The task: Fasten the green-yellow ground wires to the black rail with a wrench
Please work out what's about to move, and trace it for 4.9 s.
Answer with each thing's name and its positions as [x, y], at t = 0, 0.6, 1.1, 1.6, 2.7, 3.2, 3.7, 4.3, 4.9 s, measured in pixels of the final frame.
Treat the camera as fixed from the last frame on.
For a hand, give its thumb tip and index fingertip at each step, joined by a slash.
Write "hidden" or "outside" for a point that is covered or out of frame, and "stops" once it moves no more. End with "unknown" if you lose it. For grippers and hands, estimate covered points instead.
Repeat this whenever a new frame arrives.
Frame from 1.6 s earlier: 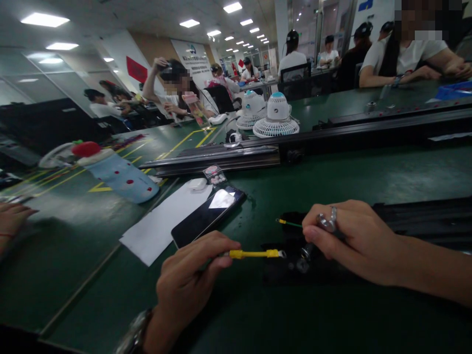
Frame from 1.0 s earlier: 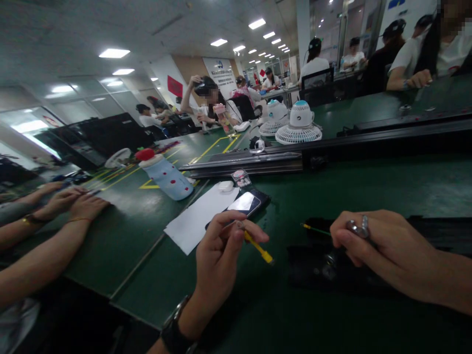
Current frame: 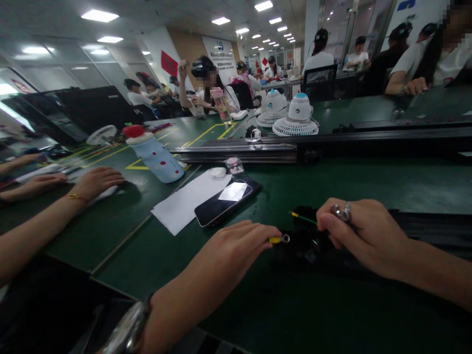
silver wrench: [332, 221] [331, 225] [331, 224] [325, 220] [315, 227] [317, 220] [320, 213] [324, 206] [338, 187]
green-yellow ground wire: [273, 240] [297, 246] [300, 250] [301, 251] hidden hidden [294, 249] [299, 245] [297, 245]
left hand: [272, 247]/[285, 241] [287, 248]/[294, 258] [286, 249]/[297, 253] [284, 252]/[298, 255] unknown
right hand: [321, 216]/[324, 234] [320, 218]/[327, 236] [318, 219]/[331, 240] [310, 217]/[319, 231] [303, 212]/[306, 229] [305, 204]/[311, 225] [310, 192]/[315, 214] [315, 182]/[317, 206] [328, 168]/[332, 194]

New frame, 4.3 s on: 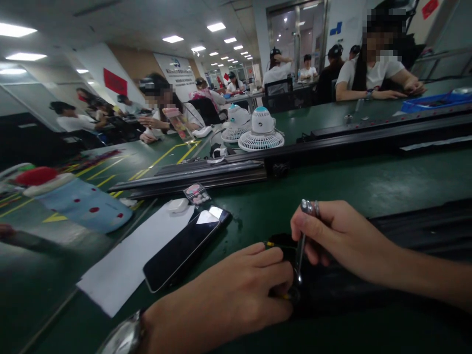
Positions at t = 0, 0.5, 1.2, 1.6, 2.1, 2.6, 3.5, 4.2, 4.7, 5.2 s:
silver wrench: [301, 246] [311, 220] [313, 221] [317, 233] [313, 247] [317, 230] [317, 240] [307, 222] [331, 216] [330, 214]
green-yellow ground wire: [285, 295] [281, 296] [291, 294] hidden hidden hidden [280, 298] [283, 296] [285, 294] [292, 277]
green-yellow ground wire: [276, 246] [293, 248] [298, 250] [296, 252] [300, 252] [297, 253] [297, 252] [297, 252] [300, 247] [298, 240]
left hand: [286, 309]/[284, 317] [296, 289]/[302, 298] [291, 292]/[298, 303] [289, 296]/[298, 306] [294, 298]/[298, 305] [294, 299]/[298, 300] [288, 290]/[310, 293] [298, 305]/[301, 240] [293, 285]/[307, 251] [297, 273]/[298, 235]
right hand: [286, 219]/[294, 243] [297, 199]/[307, 227] [291, 233]/[309, 242] [295, 251]/[308, 253] [299, 247]/[307, 259] [298, 232]/[316, 250] [305, 243]/[307, 254] [292, 233]/[302, 239] [314, 224]/[321, 230] [317, 227]/[320, 228]

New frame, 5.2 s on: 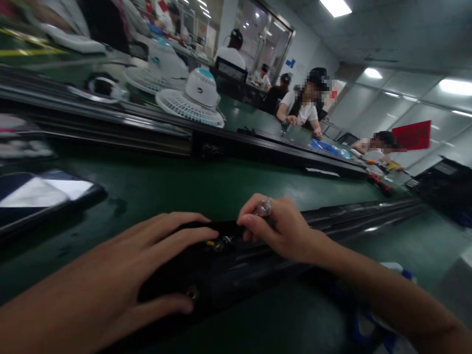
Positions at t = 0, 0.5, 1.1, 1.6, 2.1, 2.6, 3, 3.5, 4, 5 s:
silver wrench: [257, 213] [257, 233] [252, 239] [256, 240] stops
green-yellow ground wire: [189, 294] [188, 309] [188, 311] [185, 313] [159, 328] [185, 313] [159, 327] [186, 312] [178, 316] [187, 311]
green-yellow ground wire: [211, 244] [211, 255] hidden hidden [214, 256] [207, 260] [213, 256] [211, 257] [209, 259] [213, 260]
left hand: [198, 286]/[214, 237] [184, 322]/[216, 256] [184, 329]/[213, 262] [180, 317]/[213, 265] [181, 301]/[209, 266] [182, 336]/[203, 282] [180, 301]/[207, 272] [169, 320]/[220, 265] [187, 329]/[216, 260] [186, 329]/[215, 266]
right hand: [241, 226]/[242, 228] [247, 234]/[249, 240] [235, 250]/[242, 245] [247, 252]/[244, 253] [243, 253]/[247, 244] [239, 257]/[245, 246] [245, 248]/[248, 245] [243, 250]/[244, 246] [238, 257]/[245, 246] [243, 258]/[248, 247]

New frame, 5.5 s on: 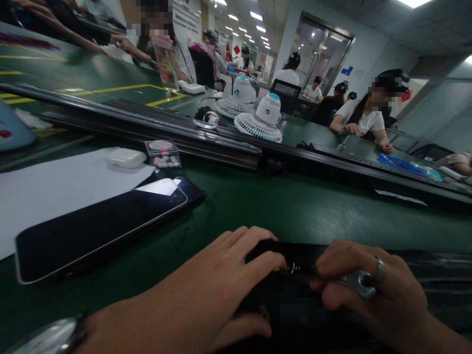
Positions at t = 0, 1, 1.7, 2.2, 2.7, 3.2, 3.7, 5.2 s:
silver wrench: [336, 277] [339, 267] [343, 268] [336, 267] [340, 273] [338, 269] [334, 269] [337, 262]
left hand: [261, 333]/[285, 279] [257, 328]/[283, 281] [259, 329]/[286, 282] [258, 327]/[284, 282] [253, 322]/[285, 284] [252, 320]/[288, 286] [259, 323]/[285, 281] [246, 318]/[289, 286]
right hand: [320, 304]/[324, 280] [324, 270]/[329, 269] [329, 270]/[332, 270] [322, 270]/[323, 269] [330, 286]/[328, 285] [324, 272]/[328, 267] [321, 278]/[324, 271] [333, 270]/[326, 271]

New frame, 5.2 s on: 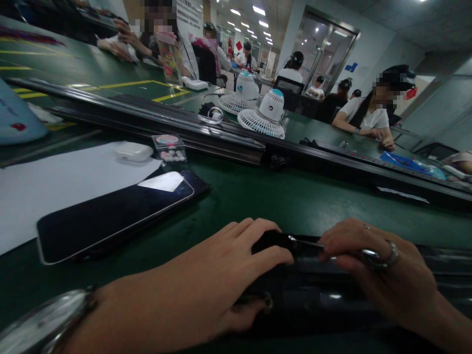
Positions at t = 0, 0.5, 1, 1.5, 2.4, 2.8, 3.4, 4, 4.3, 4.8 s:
silver wrench: [338, 250] [339, 251] [339, 278] [341, 254] [345, 259] [339, 263] [339, 266] [347, 248] [344, 245] [342, 238]
green-yellow ground wire: [264, 301] [254, 298] [254, 298] [256, 298] [254, 297] [254, 297] [254, 297] [256, 297] [268, 306] [270, 303]
left hand: [250, 302]/[292, 273] [264, 323]/[293, 268] [254, 303]/[292, 269] [267, 320]/[290, 270] [263, 313]/[290, 271] [269, 316]/[287, 270] [257, 308]/[294, 270] [255, 302]/[294, 270] [271, 308]/[288, 300] [271, 307]/[279, 296]
right hand: [334, 258]/[327, 259] [329, 253]/[330, 253] [326, 299]/[329, 291] [329, 261]/[332, 257] [334, 270]/[339, 264] [322, 275]/[330, 265] [331, 283]/[335, 274] [339, 255]/[339, 249] [331, 253]/[332, 252] [331, 238]/[333, 244]

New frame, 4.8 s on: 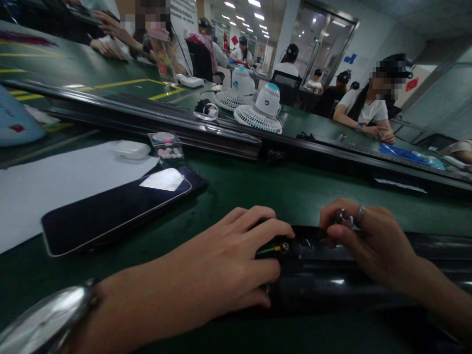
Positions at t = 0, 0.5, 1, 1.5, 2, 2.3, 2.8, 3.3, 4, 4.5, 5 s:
silver wrench: [333, 226] [333, 226] [333, 221] [330, 220] [322, 217] [316, 217] [317, 218] [315, 219] stops
green-yellow ground wire: [268, 251] [272, 249] [279, 248] [287, 246] [267, 246] [272, 246] stops
left hand: [266, 293]/[273, 282] [269, 293]/[275, 285] [270, 288]/[267, 292] [274, 282]/[268, 289] [273, 274]/[270, 289] [268, 278]/[270, 282] [275, 275]/[266, 294] [263, 284]/[270, 287] [267, 280]/[271, 293] [263, 279]/[273, 301] [261, 282]/[277, 305]
right hand: [322, 226]/[325, 232] [322, 228]/[323, 233] [320, 226]/[320, 234] [319, 223]/[317, 235] [315, 221]/[310, 231] [307, 221]/[307, 231] [308, 221]/[306, 231] [307, 225]/[306, 233] [308, 227]/[305, 234] stops

